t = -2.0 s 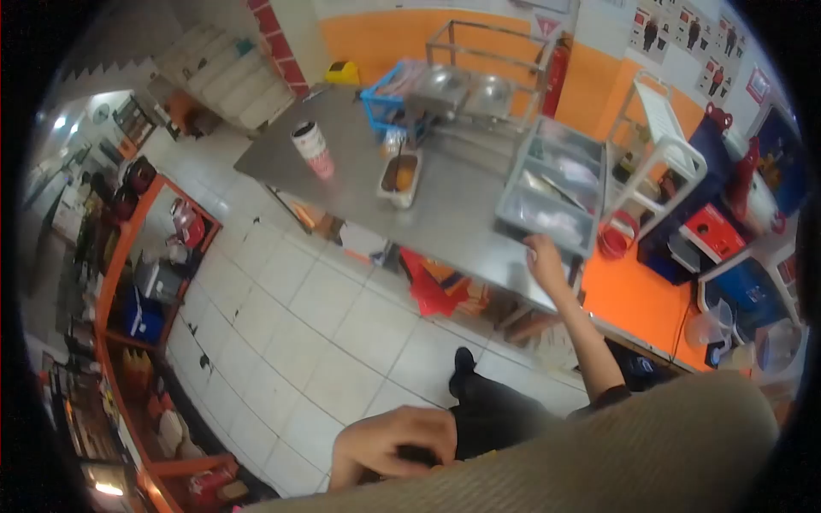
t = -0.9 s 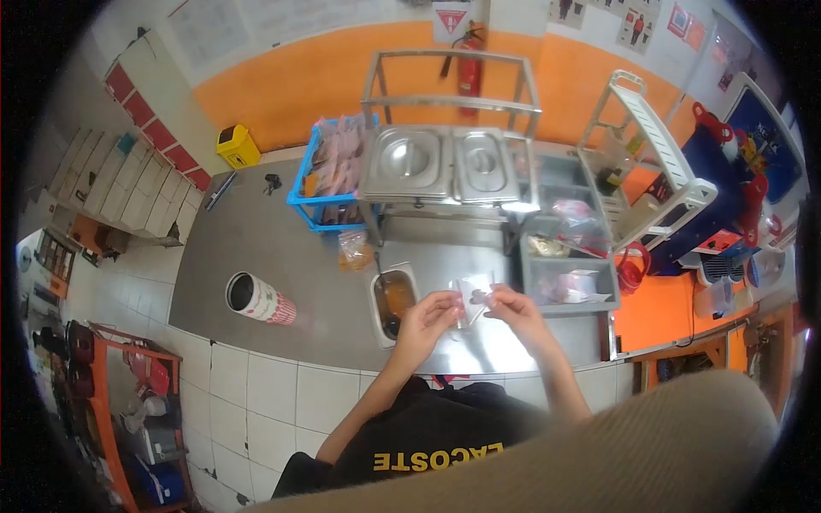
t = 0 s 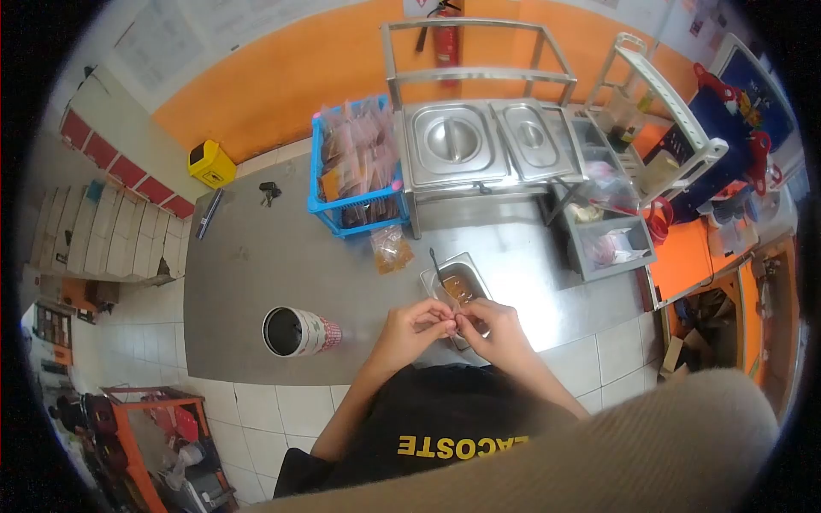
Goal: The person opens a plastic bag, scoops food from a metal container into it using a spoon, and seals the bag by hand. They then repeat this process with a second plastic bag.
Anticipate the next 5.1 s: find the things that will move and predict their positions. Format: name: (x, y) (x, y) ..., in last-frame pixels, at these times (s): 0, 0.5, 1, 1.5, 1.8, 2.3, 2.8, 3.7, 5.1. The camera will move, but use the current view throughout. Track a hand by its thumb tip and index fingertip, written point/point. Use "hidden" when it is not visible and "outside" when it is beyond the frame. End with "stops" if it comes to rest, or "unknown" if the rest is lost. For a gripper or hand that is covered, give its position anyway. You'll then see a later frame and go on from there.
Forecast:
small clear plastic bag: (454, 321) (457, 300) (455, 318) (401, 308) (395, 305) (402, 297) (405, 295) (402, 296) (453, 301)
black long-handled spoon: (439, 274) (439, 274) (439, 274) (444, 266) (458, 293) (500, 308) (490, 311) (505, 310) (518, 290)
left hand: (448, 323)/(448, 316) (445, 316)/(434, 321) (458, 341)/(453, 292) (415, 317)/(405, 283) (409, 313)/(398, 281) (415, 306)/(404, 274) (420, 310)/(405, 275) (416, 311)/(400, 274) (457, 322)/(448, 282)
right hand: (459, 322)/(461, 318) (478, 304)/(487, 310) (462, 322)/(458, 302) (443, 283)/(450, 278) (462, 288)/(460, 284) (516, 295)/(508, 301) (502, 309)/(496, 313) (528, 305)/(520, 305) (560, 288)/(548, 287)

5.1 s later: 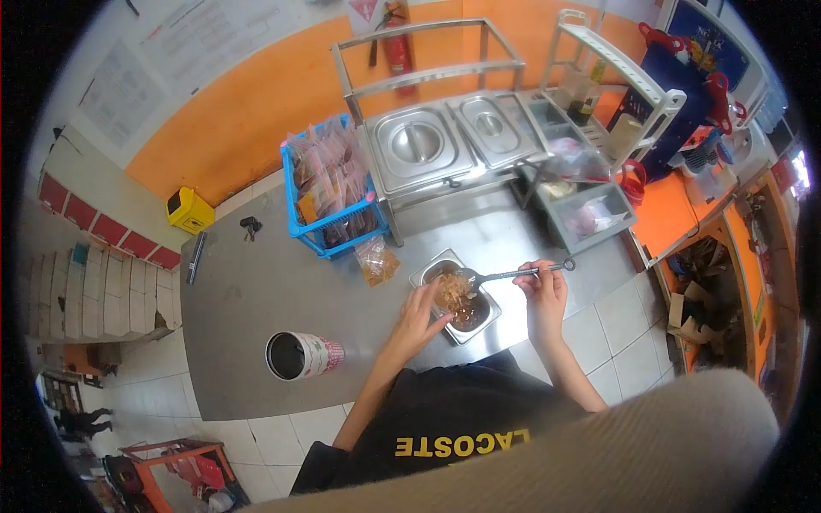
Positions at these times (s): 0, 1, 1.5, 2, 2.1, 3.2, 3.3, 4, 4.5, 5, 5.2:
black long-handled spoon: (505, 274) (498, 290) (490, 292) (498, 288) (501, 284) (506, 278) (508, 282) (513, 275) hidden hidden hidden
left hand: (451, 317)/(435, 279) (458, 318)/(447, 274) (462, 312)/(449, 272) (457, 308)/(445, 274) (457, 308)/(444, 273) (459, 311)/(446, 272) (459, 309)/(445, 271) (462, 309)/(451, 273) (456, 314)/(440, 271) stops
right hand: (544, 263)/(532, 264) (503, 284)/(496, 286) (499, 290)/(489, 294) (522, 283)/(510, 285) (532, 278)/(518, 279) (546, 271)/(531, 271) (545, 282)/(530, 280) (552, 273)/(538, 272) (524, 267)/(514, 272) (508, 263)/(500, 270) (506, 263)/(497, 271)

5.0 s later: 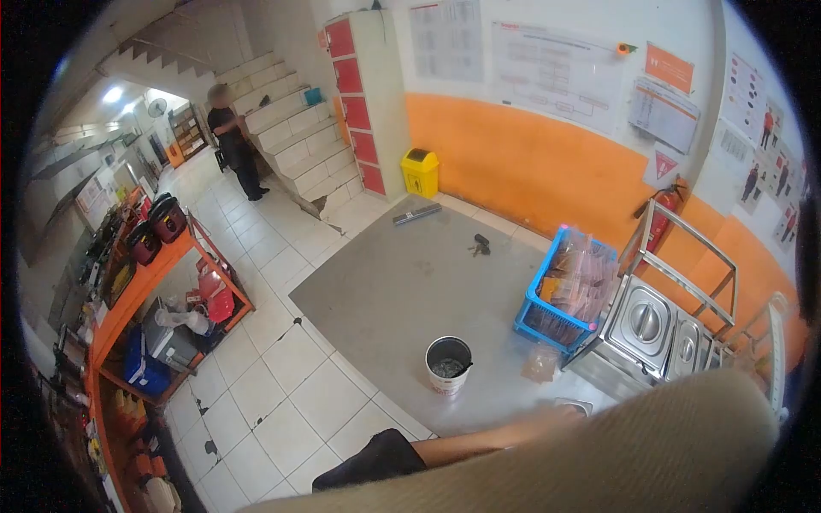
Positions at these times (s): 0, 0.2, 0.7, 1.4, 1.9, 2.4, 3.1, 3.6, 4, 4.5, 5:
small clear plastic bag: hidden hidden hidden hidden hidden (573, 429) (597, 408) (626, 404) (630, 411) (632, 411) (649, 414)
black long-handled spoon: hidden hidden hidden hidden hidden (604, 459) (586, 454) stops
white paper napkins: (672, 470) (672, 470) (672, 470) (672, 470) (672, 470) (672, 470) (672, 470) (654, 469) (658, 477) (669, 472) (668, 463)
left hand: (566, 447)/(584, 414) (566, 449)/(585, 416) (566, 448)/(584, 416) (565, 448)/(583, 416) (564, 450)/(584, 420) (564, 445)/(579, 417) (592, 423)/(607, 394) (627, 412)/(630, 382) (630, 419)/(634, 391) (631, 420)/(637, 390) (652, 426)/(654, 391)
right hand: (620, 444)/(611, 445) (620, 443)/(609, 443) (617, 440)/(607, 442) (614, 436)/(604, 439) (612, 445)/(602, 450) (621, 470)/(613, 466) (658, 479)/(667, 470) (659, 475)/(675, 459) (677, 470)/(681, 461) (696, 465)/(706, 452) (691, 448)/(695, 439)

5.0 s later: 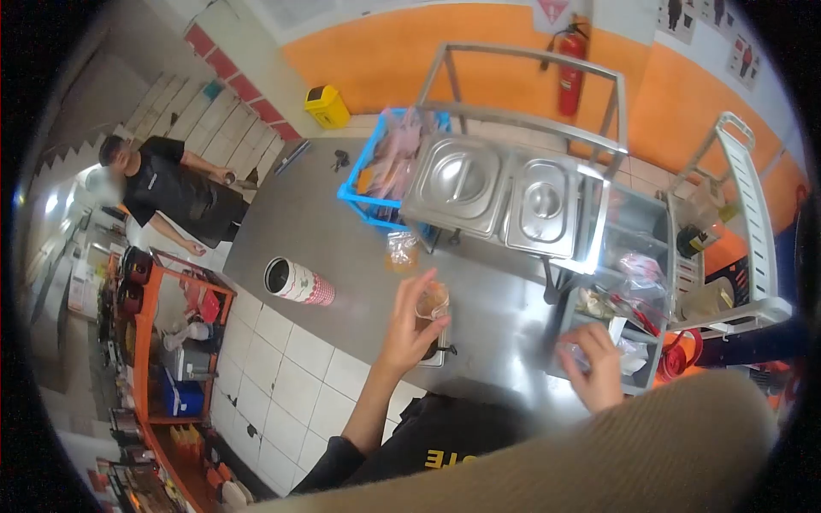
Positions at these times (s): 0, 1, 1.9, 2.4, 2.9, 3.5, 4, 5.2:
small clear plastic bag: (431, 301) (350, 314) (390, 326) (391, 324) (395, 322) (391, 327) (396, 325) (390, 329)
left hand: (449, 318)/(430, 271) (353, 338)/(358, 286) (402, 344)/(407, 308) (401, 342)/(404, 306) (398, 340)/(403, 304) (398, 344)/(404, 310) (398, 342)/(404, 307) (398, 348)/(404, 315)
right hand: (562, 353)/(566, 340) (407, 343)/(404, 331) (399, 345)/(390, 324) (409, 343)/(393, 320) (407, 337)/(400, 319) (396, 332)/(399, 321) (386, 334)/(387, 326) (398, 336)/(403, 330)

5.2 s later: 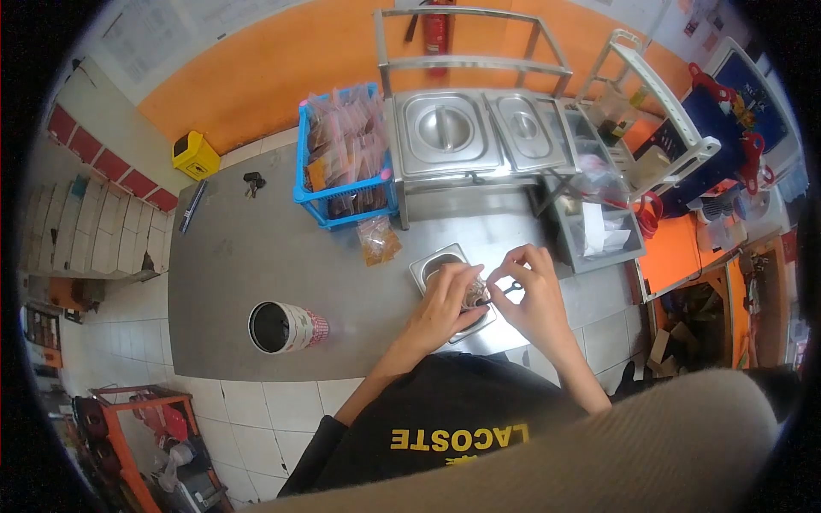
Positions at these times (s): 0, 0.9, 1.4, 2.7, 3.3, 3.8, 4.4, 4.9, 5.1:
small clear plastic bag: (475, 292) (471, 290) (473, 293) (441, 295) (467, 280) (462, 294) (450, 289) (455, 283) (396, 250)
left hand: (484, 311)/(480, 269) (485, 308)/(478, 263) (487, 306)/(480, 263) (393, 263)/(411, 230) (475, 276)/(487, 258) (453, 281)/(457, 247) (465, 291)/(456, 242) (429, 274)/(421, 241) (385, 244)/(367, 208)
right hand: (495, 289)/(498, 279) (499, 300)/(484, 281) (492, 295)/(490, 283) (463, 293)/(467, 261) (493, 277)/(498, 267) (498, 290)/(501, 283) (490, 294)/(495, 288) (512, 290)/(515, 285) (562, 271)/(566, 268)

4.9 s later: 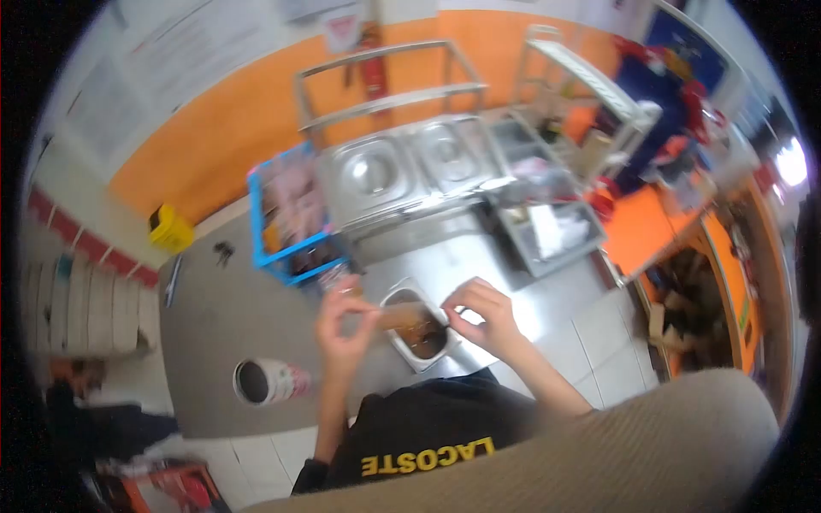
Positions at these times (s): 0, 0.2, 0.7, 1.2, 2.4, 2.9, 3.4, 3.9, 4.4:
small clear plastic bag: (404, 315) (346, 295) stops
small clear plastic bag: hidden hidden (540, 245) (551, 228) hidden hidden hidden hidden hidden
left hand: (372, 312)/(356, 284) (330, 292)/(308, 263) (328, 296)/(307, 281) (335, 308)/(331, 301) (392, 329)/(387, 320) (395, 330)/(383, 325) (395, 306)/(400, 305) (406, 333)/(395, 327) (401, 360)/(390, 350)
right hand: (450, 311)/(450, 306) (505, 282)/(507, 277) (538, 235)/(536, 234) (547, 233)/(549, 231) (429, 291)/(425, 280) (431, 307)/(426, 295) (435, 315)/(431, 300) (448, 330)/(442, 313) (419, 339)/(417, 330)

